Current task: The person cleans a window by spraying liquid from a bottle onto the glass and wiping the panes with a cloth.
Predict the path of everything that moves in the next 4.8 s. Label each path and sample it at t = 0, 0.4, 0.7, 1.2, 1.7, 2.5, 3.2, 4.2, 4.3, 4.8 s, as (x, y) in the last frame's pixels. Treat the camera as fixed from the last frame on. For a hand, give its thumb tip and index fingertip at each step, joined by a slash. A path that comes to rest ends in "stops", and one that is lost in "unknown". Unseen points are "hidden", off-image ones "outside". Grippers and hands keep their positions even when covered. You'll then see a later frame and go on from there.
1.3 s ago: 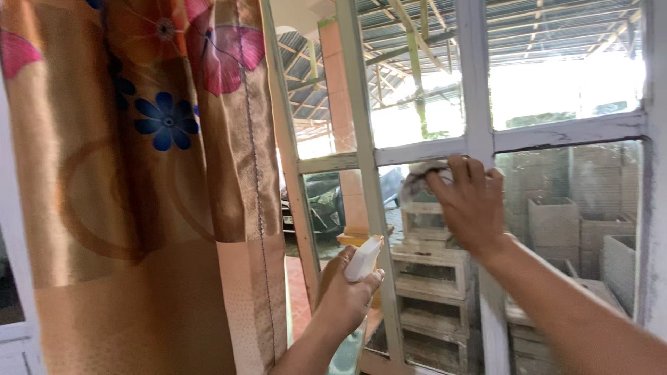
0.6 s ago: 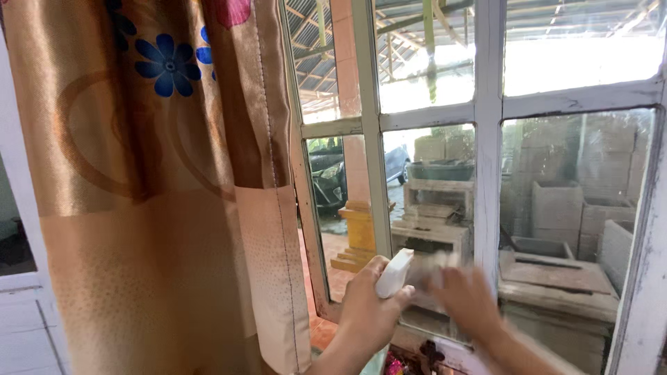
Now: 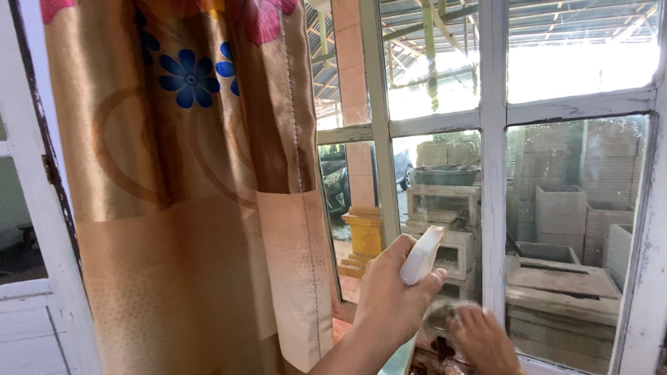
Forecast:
spray bottle with white nozzle: (411, 297) (395, 282) (344, 288) (272, 254) (290, 237) (270, 258) (280, 234) (282, 236) (282, 236) (287, 232)
gray cleaning cloth: (443, 316) (420, 193) (420, 202) (439, 213) (443, 221) (350, 184) (344, 275) (354, 164) (357, 194) (348, 209)
gold floral curtain: (193, 177) (193, 177) (163, 180) (180, 179) (181, 168) (162, 176) (159, 177) (154, 177) (155, 177) (157, 172)
white-framed window sash: (436, 123) (436, 123) (436, 123) (436, 123) (436, 123) (405, 134) (447, 120) (448, 127) (450, 127) (461, 122)
left hand: (441, 273)/(426, 259) (428, 256)/(406, 237) (386, 265)/(361, 233) (297, 218)/(282, 198) (311, 222)/(300, 218) (285, 253)/(273, 216) (285, 235)/(274, 222) (285, 232)/(275, 225) (288, 239)/(278, 228) (294, 235)/(280, 222)
right hand: (460, 323)/(450, 310) (446, 200)/(431, 183) (447, 217)/(429, 198) (446, 215)/(436, 200) (449, 225)/(443, 208) (374, 200)/(357, 177) (358, 283)/(347, 271) (378, 177)/(359, 170) (388, 207)/(363, 191) (367, 230)/(343, 211)

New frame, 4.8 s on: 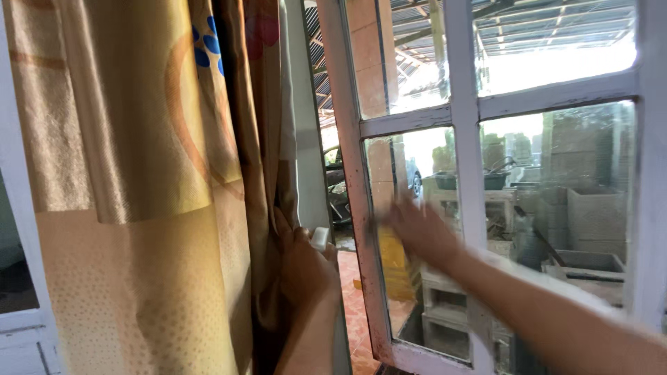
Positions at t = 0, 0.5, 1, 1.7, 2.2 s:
gray cleaning cloth: (386, 214) (400, 337) (358, 161) (427, 325) (443, 280)
gold floral curtain: (167, 172) (164, 160) (172, 174) (160, 157) (159, 166)
white-framed window sash: (552, 98) (554, 81) (547, 101) (554, 87) (545, 91)
left hand: (328, 245)/(311, 231) (310, 223)/(309, 219) (332, 248)/(308, 232) (325, 245)/(313, 231) (327, 247)/(304, 231)
right hand: (409, 238)/(380, 216) (409, 348)/(399, 326) (385, 170)/(369, 144) (435, 334)/(433, 320) (470, 279)/(439, 255)

